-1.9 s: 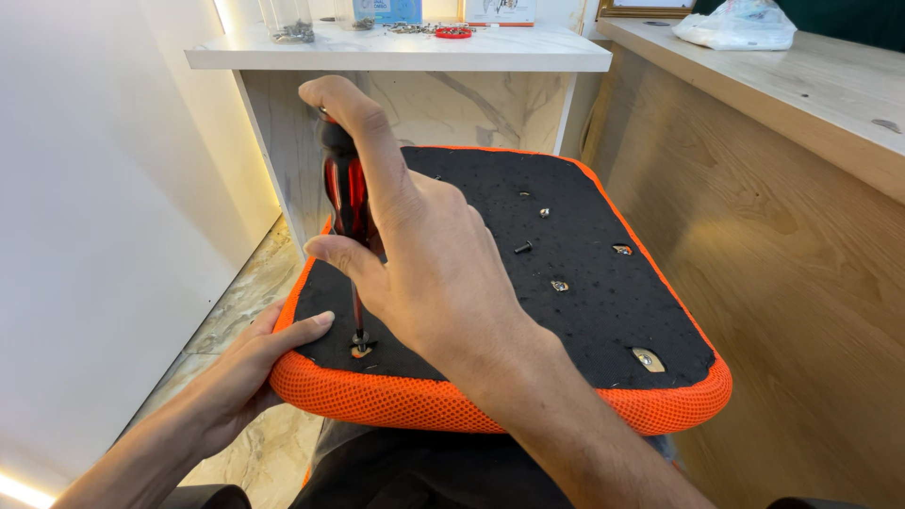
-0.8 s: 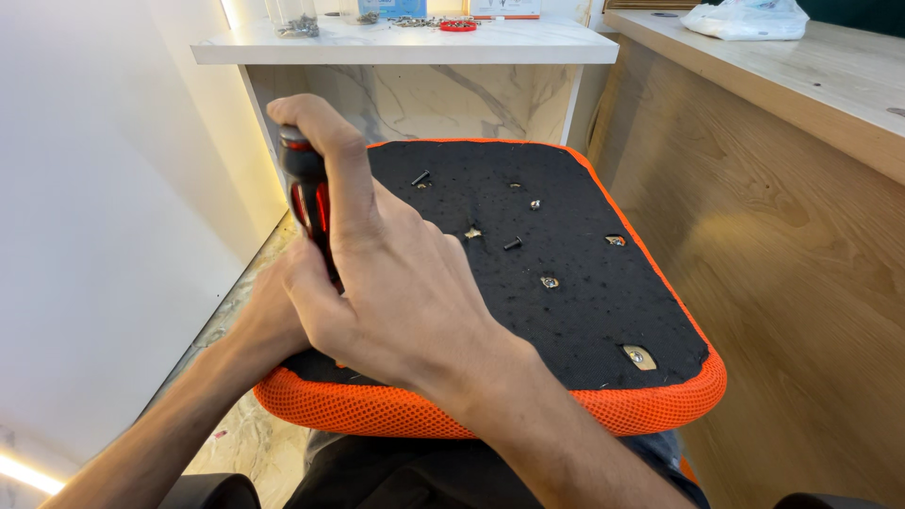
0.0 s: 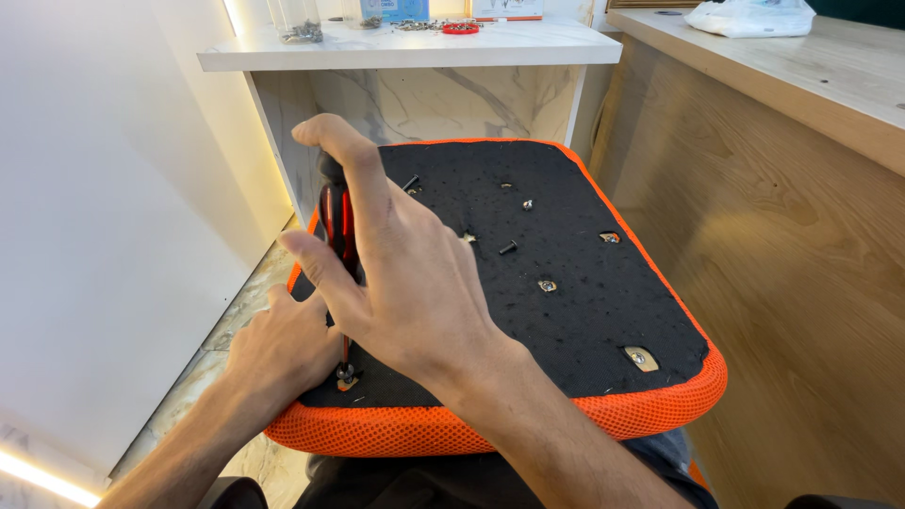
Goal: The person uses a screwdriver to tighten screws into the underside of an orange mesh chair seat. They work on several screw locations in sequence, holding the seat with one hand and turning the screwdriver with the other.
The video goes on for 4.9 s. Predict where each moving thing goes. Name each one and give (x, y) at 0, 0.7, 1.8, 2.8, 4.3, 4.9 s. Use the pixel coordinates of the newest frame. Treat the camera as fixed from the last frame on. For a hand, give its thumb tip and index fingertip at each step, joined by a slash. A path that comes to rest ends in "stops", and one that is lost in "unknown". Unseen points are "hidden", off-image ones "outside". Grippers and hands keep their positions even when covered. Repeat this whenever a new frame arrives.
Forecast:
red and black screwdriver: (341, 247) (320, 254) (367, 240) (395, 250) (411, 244) (388, 239)
orange mesh chair seat: (495, 283) (496, 284) (518, 287) (530, 289) (515, 292) (516, 290)
black screw: (345, 373) (340, 371) (356, 367) (360, 367) (378, 364) (376, 360)
left hand: (347, 323)/(322, 321) (357, 315)/(335, 299) (394, 307)/(385, 267) (423, 310)/(403, 274) (376, 377)/(391, 354) (377, 377)/(374, 355)
right hand: (288, 238)/(321, 126) (276, 280)/(301, 140) (339, 254)/(347, 115) (357, 271)/(394, 131) (386, 210)/(381, 189) (417, 211)/(354, 217)

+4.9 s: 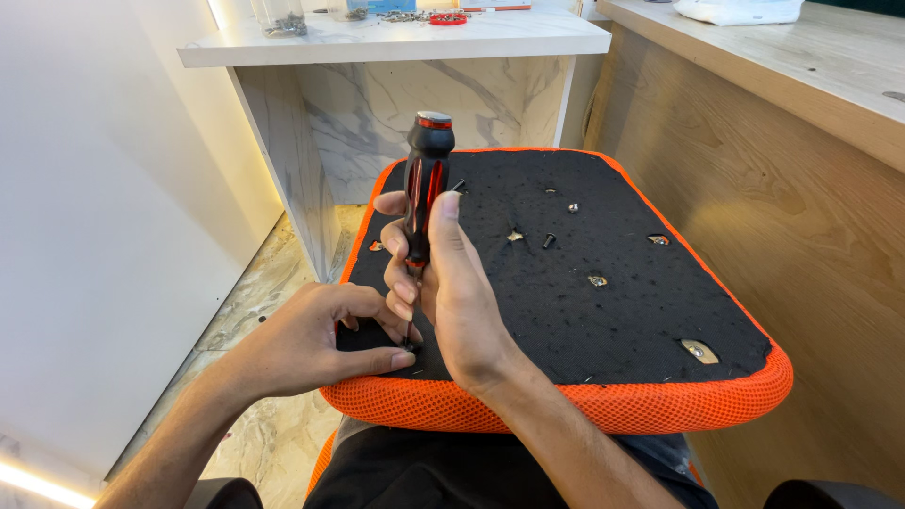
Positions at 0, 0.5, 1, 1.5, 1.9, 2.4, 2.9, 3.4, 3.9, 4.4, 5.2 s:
red and black screwdriver: (420, 229) (409, 233) (403, 231) (421, 232) (418, 231) (409, 229) (418, 230) (411, 220) (412, 219) (410, 223) (440, 232)
left hand: (405, 365)/(400, 345) (405, 368)/(402, 348) (397, 367)/(414, 340) (400, 362)/(416, 342) (404, 362)/(413, 346) (412, 368)/(414, 352) (405, 360)/(408, 347) (423, 356)/(398, 340) (420, 359)/(400, 347) (411, 363)/(402, 350) (404, 364)/(415, 343)
right hand: (452, 200)/(384, 208) (433, 204)/(372, 214) (426, 202)/(365, 204) (451, 199)/(388, 212) (453, 195)/(378, 200) (434, 207)/(369, 212) (437, 206)/(387, 202) (424, 209)/(383, 199) (417, 219)/(383, 211) (411, 229)/(386, 218) (398, 229)/(419, 187)

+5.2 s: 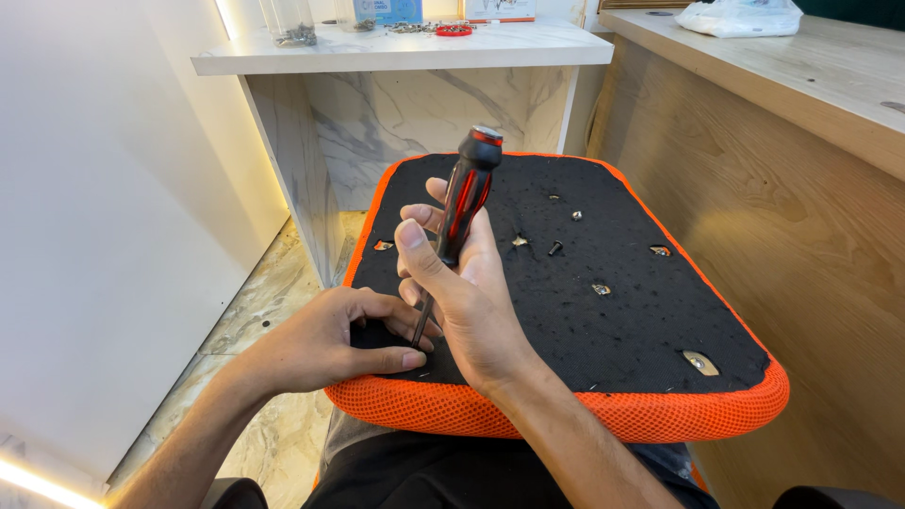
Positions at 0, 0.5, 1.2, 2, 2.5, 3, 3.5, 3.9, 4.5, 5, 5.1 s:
red and black screwdriver: (454, 236) (451, 229) (447, 234) (476, 239) (470, 239) (451, 235) (455, 238) (481, 243) (465, 237) (472, 236) (457, 235)
left hand: (415, 367)/(425, 346) (418, 364)/(432, 341) (420, 367)/(434, 345) (429, 363)/(443, 342) (426, 358)/(438, 339) (423, 364)/(440, 339) (424, 360)/(437, 343) (422, 361)/(439, 334) (427, 363)/(437, 346) (424, 361)/(439, 337) (420, 364)/(439, 333)
right hand: (414, 232)/(433, 191) (436, 221)/(431, 207) (484, 206)/(415, 206) (480, 203)/(450, 202) (478, 205)/(439, 197) (483, 210)/(427, 193) (483, 207)/(427, 197) (480, 209)/(461, 198) (488, 211)/(436, 202) (465, 214)/(446, 202) (494, 214)/(444, 199)

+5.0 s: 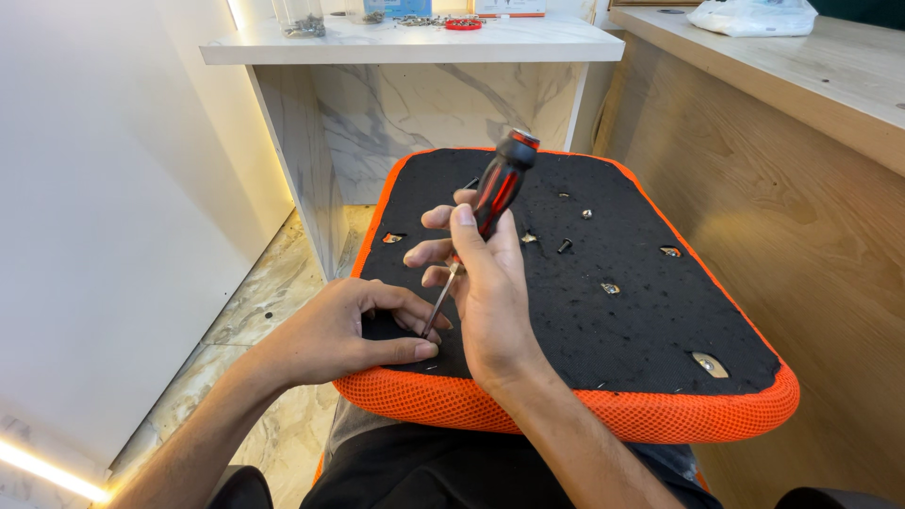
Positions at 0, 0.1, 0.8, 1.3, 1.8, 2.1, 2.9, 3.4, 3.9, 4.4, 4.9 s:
red and black screwdriver: (477, 230) (462, 229) (469, 233) (449, 230) (456, 234) (482, 246) (448, 233) (445, 232) (441, 232) (461, 236) (450, 233)
right hand: (471, 209)/(451, 196) (500, 208)/(449, 193) (469, 209)/(438, 213) (457, 217)/(431, 200) (462, 226)/(439, 207) (490, 216)/(456, 207) (467, 226)/(427, 202) (454, 221)/(428, 204) (445, 224)/(424, 201) (457, 217)/(443, 203) (436, 218)/(426, 213)

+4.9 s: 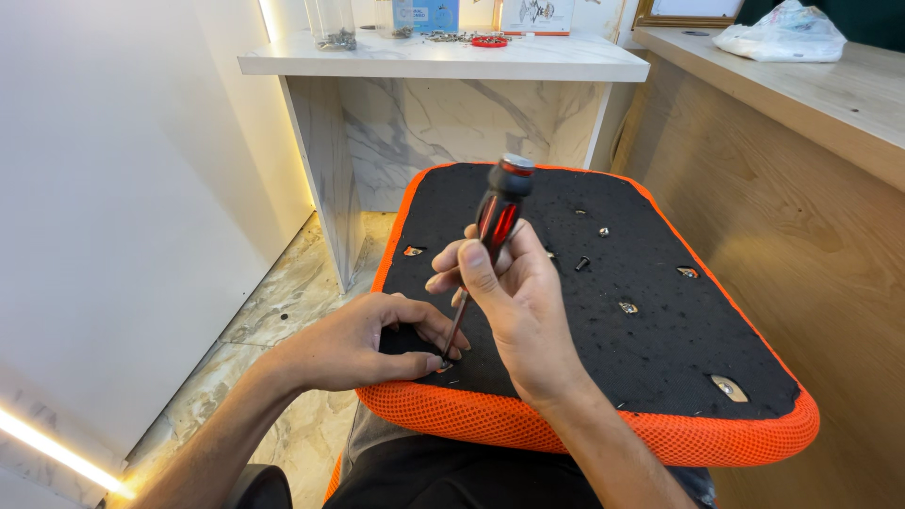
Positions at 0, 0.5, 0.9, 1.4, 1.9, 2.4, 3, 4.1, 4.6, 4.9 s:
red and black screwdriver: (482, 252) (505, 260) (485, 253) (490, 255) (503, 258) (498, 258) (488, 254) (497, 255) (660, 271) (653, 285)
left hand: (434, 370)/(458, 348) (437, 367)/(458, 345) (439, 368)/(457, 346) (428, 345)/(455, 332) (430, 346)/(455, 334) (430, 343)/(452, 333) (431, 343)/(454, 335) (429, 341)/(454, 334) (440, 343)/(458, 336) (444, 330)/(460, 288)
right hand: (471, 237)/(459, 230) (498, 226)/(479, 233) (473, 238)/(472, 230) (479, 240)/(464, 235) (510, 231)/(481, 223) (521, 227)/(476, 217) (502, 239)/(467, 223) (505, 234)/(481, 228) (649, 226)/(639, 242) (620, 264)/(650, 258)

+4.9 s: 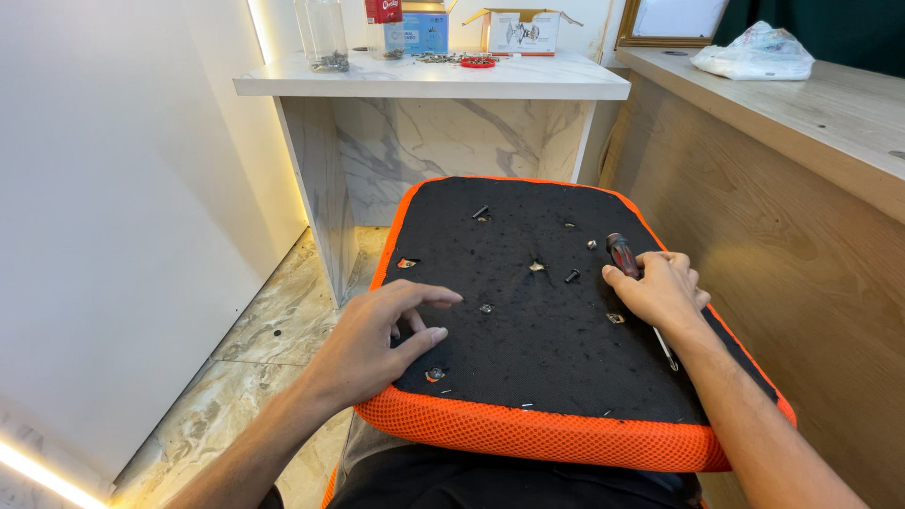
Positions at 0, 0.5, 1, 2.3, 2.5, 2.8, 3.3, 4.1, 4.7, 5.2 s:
red and black screwdriver: (639, 294) (674, 301) (683, 311) (601, 260) (597, 259) (598, 258) (598, 255) (625, 238) (586, 185) (482, 249)
orange mesh chair seat: (552, 308) (549, 308) (542, 315) (539, 336) stops
black screw: (481, 212) (481, 212) (481, 212) (481, 212) (504, 225) (512, 226) hidden hidden (441, 232) (420, 233)
left hand: (437, 340)/(452, 299) (449, 287)/(420, 249) (436, 283)/(405, 248) (524, 254)/(507, 222) (509, 253)/(495, 247) (501, 248)/(490, 234) (514, 242)/(507, 236) (490, 243)/(510, 223) (431, 247)/(432, 230) (412, 243)/(411, 228)
right hand: (607, 274)/(636, 268) (640, 278)/(662, 272) (647, 291)/(669, 275) (586, 259)/(594, 247) (583, 257)/(592, 249) (587, 258)/(598, 247) (587, 257)/(595, 246) (608, 231)/(620, 218) (568, 155)/(583, 165) (498, 207)/(484, 220)

